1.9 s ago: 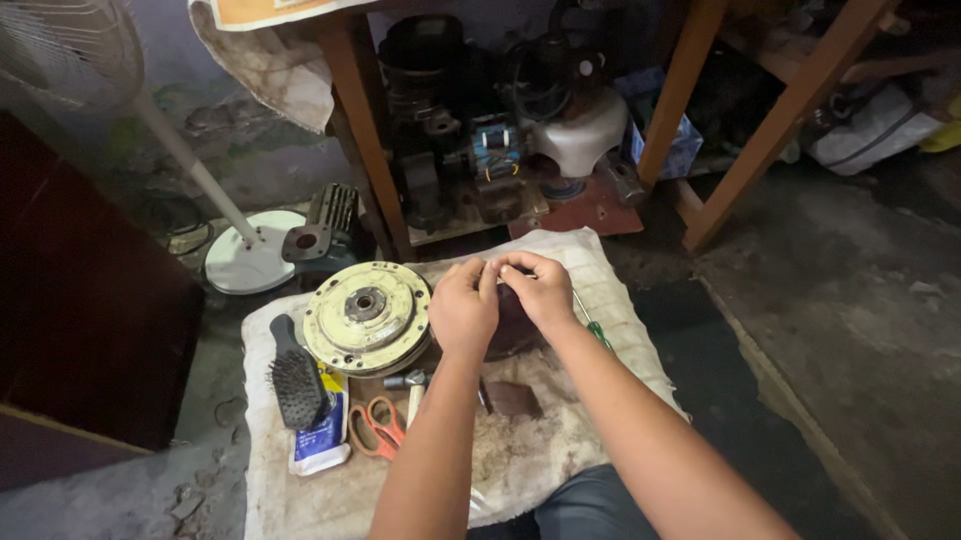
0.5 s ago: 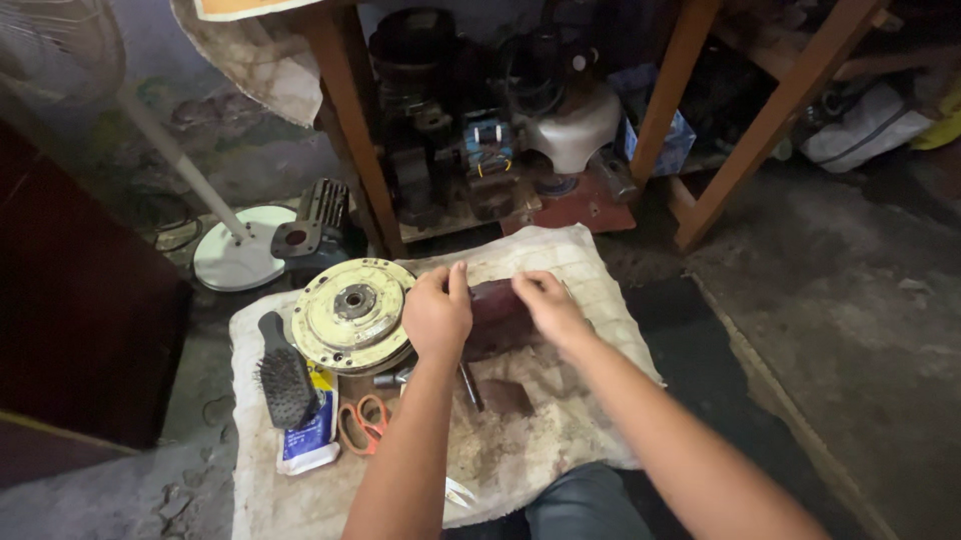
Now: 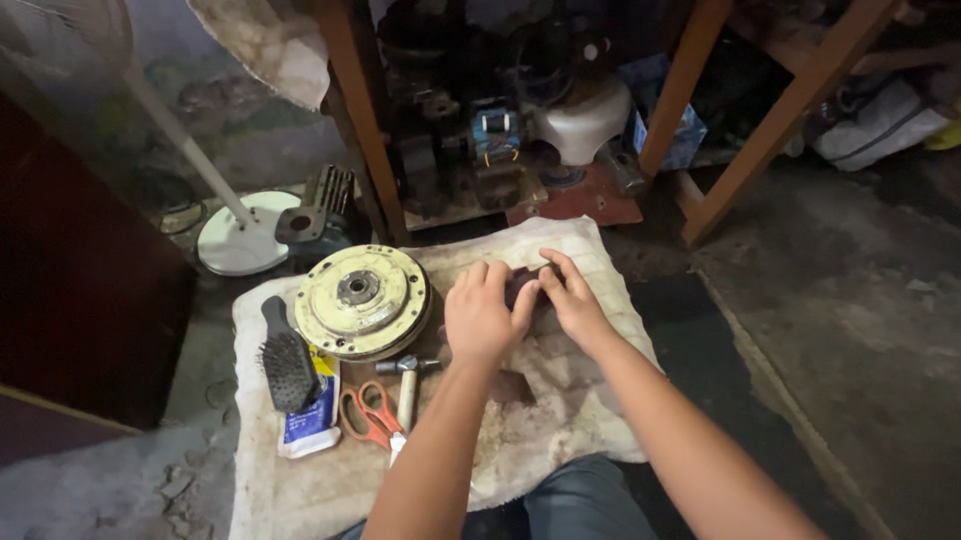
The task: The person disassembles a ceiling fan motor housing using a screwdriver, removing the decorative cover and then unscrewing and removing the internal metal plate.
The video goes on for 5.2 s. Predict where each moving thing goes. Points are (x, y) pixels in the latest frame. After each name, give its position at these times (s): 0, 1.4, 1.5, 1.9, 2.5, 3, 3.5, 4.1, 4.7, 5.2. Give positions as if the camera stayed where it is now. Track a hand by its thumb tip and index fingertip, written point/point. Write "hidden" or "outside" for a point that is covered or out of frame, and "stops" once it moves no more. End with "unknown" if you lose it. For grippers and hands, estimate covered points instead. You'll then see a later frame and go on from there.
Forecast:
maroon dome-shaped fan cover: (524, 294) (496, 275) (493, 277) (503, 293) (478, 286) (470, 290) (467, 292) (510, 294) (498, 292) (496, 296)
left hand: (535, 284)/(509, 279) (476, 257)/(474, 256) (470, 256)/(466, 255) (517, 302)/(477, 266) (507, 331)/(438, 239) (488, 342)/(432, 241) (485, 343)/(430, 243) (514, 353)/(495, 234) (505, 352)/(476, 235) (506, 354)/(470, 238)
right hand: (544, 272)/(540, 255) (477, 239)/(507, 226) (471, 233)/(495, 222) (488, 232)/(481, 225) (456, 265)/(468, 238) (445, 285)/(466, 240) (449, 282)/(462, 246) (538, 292)/(530, 289) (531, 297)/(528, 295) (530, 292)/(532, 299)

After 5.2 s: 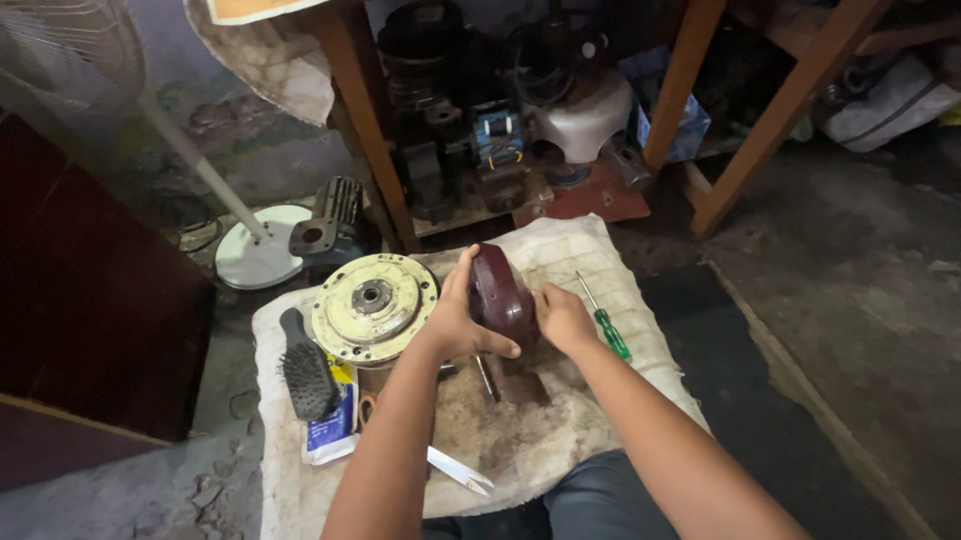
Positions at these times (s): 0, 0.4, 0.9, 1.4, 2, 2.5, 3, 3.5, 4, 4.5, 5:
maroon dome-shaped fan cover: (502, 297) (497, 291) (486, 294) (487, 293) (489, 295) (479, 271) (481, 294) (493, 294) (494, 294) (492, 297) (503, 316)
green-handled screwdriver: (604, 318) (604, 318) (604, 318) (604, 318) (604, 318) (604, 318) (608, 311) (605, 298) (559, 303) (530, 286) (466, 236)
left hand: (513, 355)/(472, 240) (511, 352)/(470, 242) (497, 351)/(449, 247) (499, 350)/(454, 245) (507, 340)/(446, 242) (482, 320)/(452, 244) (499, 331)/(434, 245) (516, 326)/(445, 243) (518, 327)/(447, 242) (517, 330)/(444, 246) (520, 329)/(457, 249)
right hand: (536, 292)/(539, 298) (476, 280)/(501, 245) (459, 300)/(471, 245) (467, 296)/(477, 242) (534, 275)/(532, 266) (434, 296)/(435, 307) (613, 328)/(630, 306) (602, 310)/(606, 314) (569, 314)/(559, 288) (541, 284)/(540, 272) (439, 236)/(453, 214)

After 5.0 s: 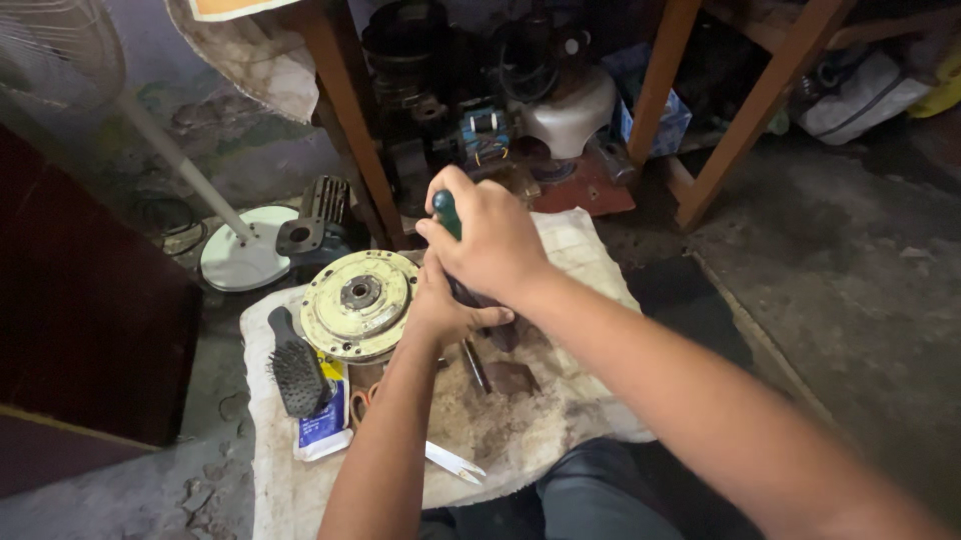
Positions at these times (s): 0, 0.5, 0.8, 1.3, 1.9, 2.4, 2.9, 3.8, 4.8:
maroon dome-shaped fan cover: (490, 307) (486, 312) (474, 298) (457, 293) (455, 287) (455, 290) (459, 286) (461, 275) (478, 278)
green-handled screwdriver: (447, 219) (424, 235) (447, 208) (453, 234) (473, 249) (482, 261) (470, 256) (496, 268) (496, 246)
left hand: (507, 320)/(443, 242) (497, 327)/(449, 257) (489, 325)/(419, 245) (486, 326)/(421, 246) (483, 327)/(418, 247) (487, 319)/(421, 242) (489, 321)/(426, 240) (492, 318)/(430, 236) (494, 325)/(423, 243)
right hand: (423, 225)/(436, 203) (399, 250)/(414, 236) (424, 222)/(434, 204) (434, 252)/(442, 226) (452, 263)/(457, 244) (453, 269)/(457, 253) (458, 266)/(465, 261) (469, 275)/(470, 269) (480, 254)/(479, 254)

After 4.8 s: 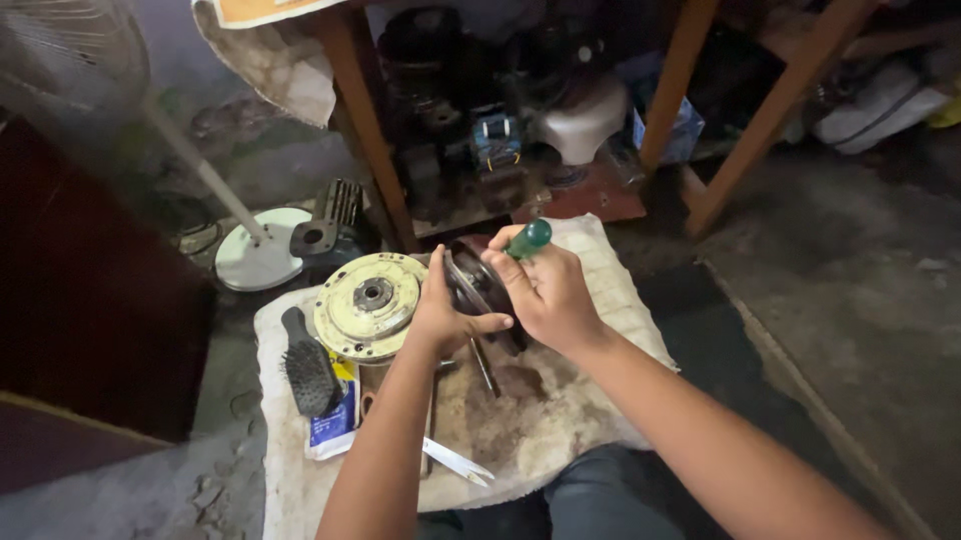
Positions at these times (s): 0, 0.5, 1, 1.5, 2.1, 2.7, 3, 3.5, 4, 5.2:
maroon dome-shaped fan cover: (490, 279) (503, 276) (508, 273) (521, 275) (547, 267) (547, 267) (551, 269) (618, 239) (568, 231) (553, 250)
dark round metal fan motor: (468, 291) (474, 294) (465, 310) (464, 323) (467, 310) (481, 299) (488, 299) (511, 277) (486, 289) (507, 310)
green-handled screwdriver: (520, 247) (535, 261) (560, 258) (580, 248) (634, 266) (626, 292) (609, 301) stops
left hand: (505, 326)/(435, 244) (504, 327)/(430, 246) (473, 350)/(409, 271) (471, 369)/(407, 283) (461, 345)/(408, 267) (486, 330)/(438, 272) (483, 338)/(439, 264) (529, 288)/(499, 244) (493, 279)/(455, 251) (513, 365)/(526, 322)
right hand: (494, 255)/(493, 255) (528, 271)/(526, 264) (546, 267)/(544, 261) (559, 259)/(563, 253) (611, 270)/(614, 268) (609, 311)/(636, 279) (578, 325)/(581, 306) (643, 277)/(657, 274) (629, 264)/(624, 268) (588, 299)/(598, 287)

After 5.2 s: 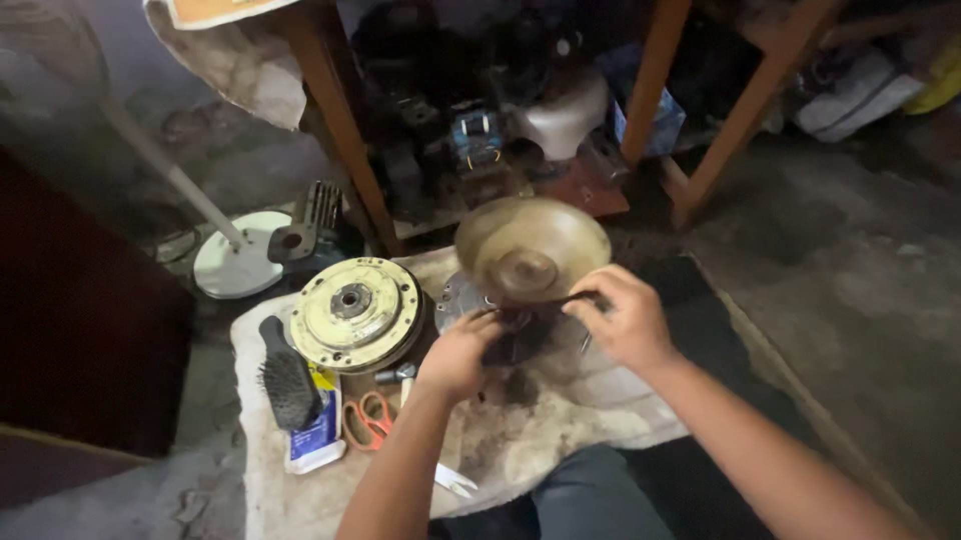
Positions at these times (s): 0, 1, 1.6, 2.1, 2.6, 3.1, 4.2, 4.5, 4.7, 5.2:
maroon dome-shaped fan cover: (532, 253) (465, 268) (478, 301) (453, 311) (457, 323) (459, 313) (458, 327) stops
dark round metal fan motor: (483, 315) (483, 286) stops
left hand: (497, 369)/(508, 326) (469, 313)/(460, 292) (498, 358)/(490, 353) (467, 319)/(455, 301) (470, 325)/(464, 317) (476, 317)/(471, 305) (475, 329)/(453, 311) (471, 329)/(444, 301) (470, 328)/(447, 312) (470, 329)/(448, 316)
right hand: (568, 302)/(576, 289) (504, 281)/(504, 269) (519, 315)/(512, 320) (496, 313)/(485, 297) (486, 331)/(493, 310) (493, 325)/(494, 307) (482, 333)/(486, 316) stops

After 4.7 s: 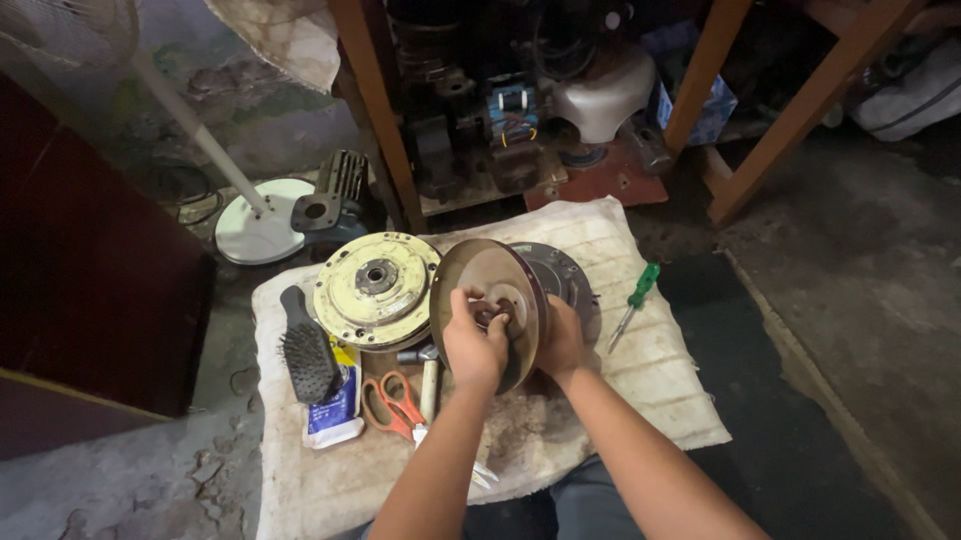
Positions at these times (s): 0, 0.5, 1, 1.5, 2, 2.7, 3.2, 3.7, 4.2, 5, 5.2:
maroon dome-shaped fan cover: (488, 314) (487, 312) (486, 315) (488, 320) (488, 310) (498, 300) (465, 284) (433, 299) (415, 297) (417, 299) (428, 297)
dark round metal fan motor: (556, 282) (556, 282) (556, 282) (556, 282) (556, 282) (556, 282) (556, 282) (556, 282) (552, 303) (564, 232) (602, 219)
left hand: (503, 316)/(479, 297) (502, 316)/(481, 301) (503, 314)/(477, 307) (500, 325)/(478, 303) (489, 329)/(476, 294) (517, 360)/(523, 320) (466, 293)/(457, 268) (423, 261)/(394, 271) (405, 255)/(371, 267) (415, 269)/(383, 282) (425, 263)/(398, 270)
right hand: (512, 324)/(517, 303) (510, 326)/(517, 304) (515, 321)/(518, 305) (516, 322)/(518, 305) (508, 333)/(516, 302) (529, 319)/(529, 309) (522, 305)/(526, 294) (527, 311)/(531, 302) (559, 305)/(561, 303) (583, 229)/(592, 226) (608, 230)/(621, 227)

